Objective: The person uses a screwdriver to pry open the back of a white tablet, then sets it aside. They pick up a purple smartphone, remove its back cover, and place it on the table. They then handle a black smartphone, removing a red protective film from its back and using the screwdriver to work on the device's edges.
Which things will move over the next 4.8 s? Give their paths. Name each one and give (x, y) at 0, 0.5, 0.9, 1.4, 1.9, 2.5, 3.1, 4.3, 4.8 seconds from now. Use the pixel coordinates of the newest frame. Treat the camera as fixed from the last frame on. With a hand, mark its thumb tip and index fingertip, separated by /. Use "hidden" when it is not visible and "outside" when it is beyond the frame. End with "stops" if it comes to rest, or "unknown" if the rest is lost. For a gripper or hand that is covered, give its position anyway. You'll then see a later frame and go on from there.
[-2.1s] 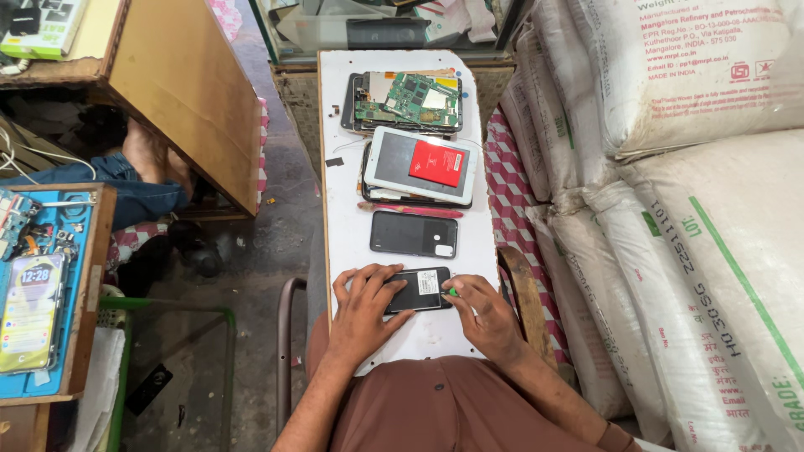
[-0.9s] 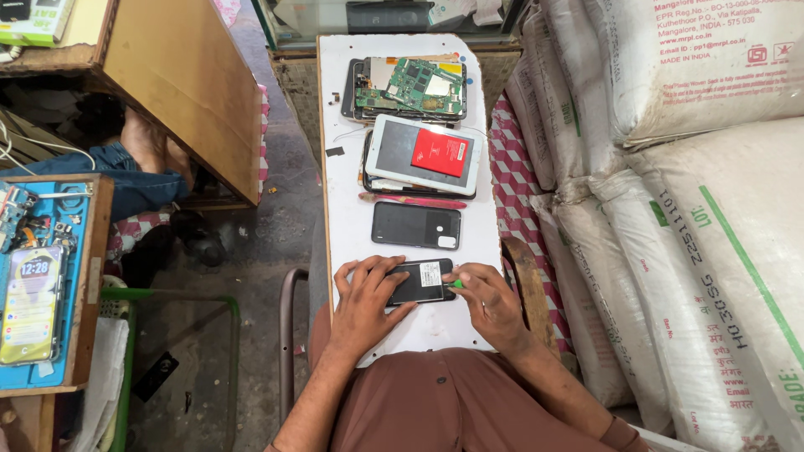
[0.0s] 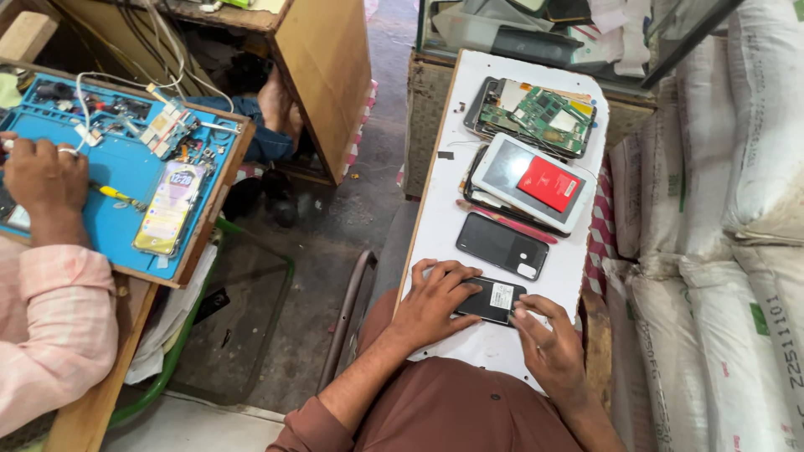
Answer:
green and black screwdriver: (519, 314) (523, 312) (526, 309) (561, 319) (555, 312) (458, 316) (448, 330) stops
left hand: (475, 324)/(475, 291) (475, 323)/(476, 289) (474, 321)/(473, 288) (475, 326)/(474, 295) (490, 334)/(490, 294) (464, 304)/(468, 307) (459, 311)/(460, 314) stops
right hand: (515, 323)/(522, 308) (517, 318)/(528, 303) (522, 315)/(533, 301) (553, 323)/(575, 307) (556, 316)/(586, 300) (527, 320)/(528, 305) (523, 318)/(518, 308) (529, 310)/(532, 304) (536, 298)/(540, 296)

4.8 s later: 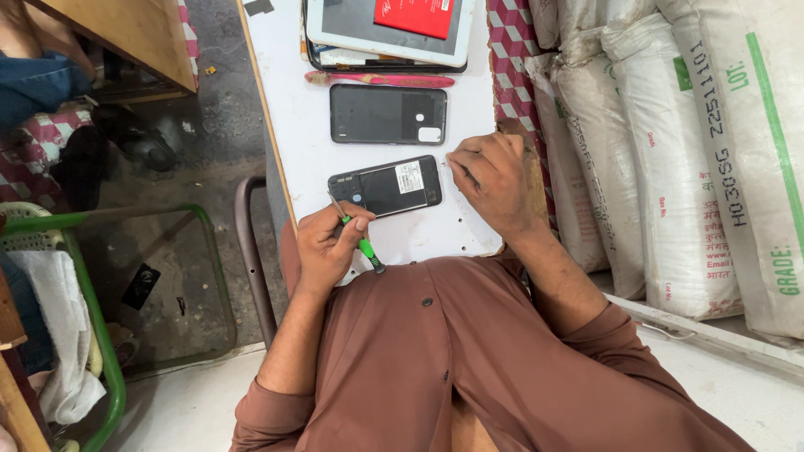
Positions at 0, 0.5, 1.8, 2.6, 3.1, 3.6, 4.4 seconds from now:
green and black screwdriver: (361, 241) (349, 238) (334, 227) (334, 226) (335, 225) (410, 268) (479, 184)
left hand: (365, 216)/(369, 218) (347, 217)/(355, 216) (318, 203)/(334, 203) (323, 203)/(337, 203) (327, 206)/(340, 200) (401, 283)/(406, 255) (375, 229)/(343, 173)
right hand: (450, 164)/(452, 161) (456, 159)/(456, 154) (399, 144)/(400, 140) (367, 134)/(360, 131) (378, 136)/(370, 128) (449, 284)/(433, 252) (488, 201)/(481, 178)

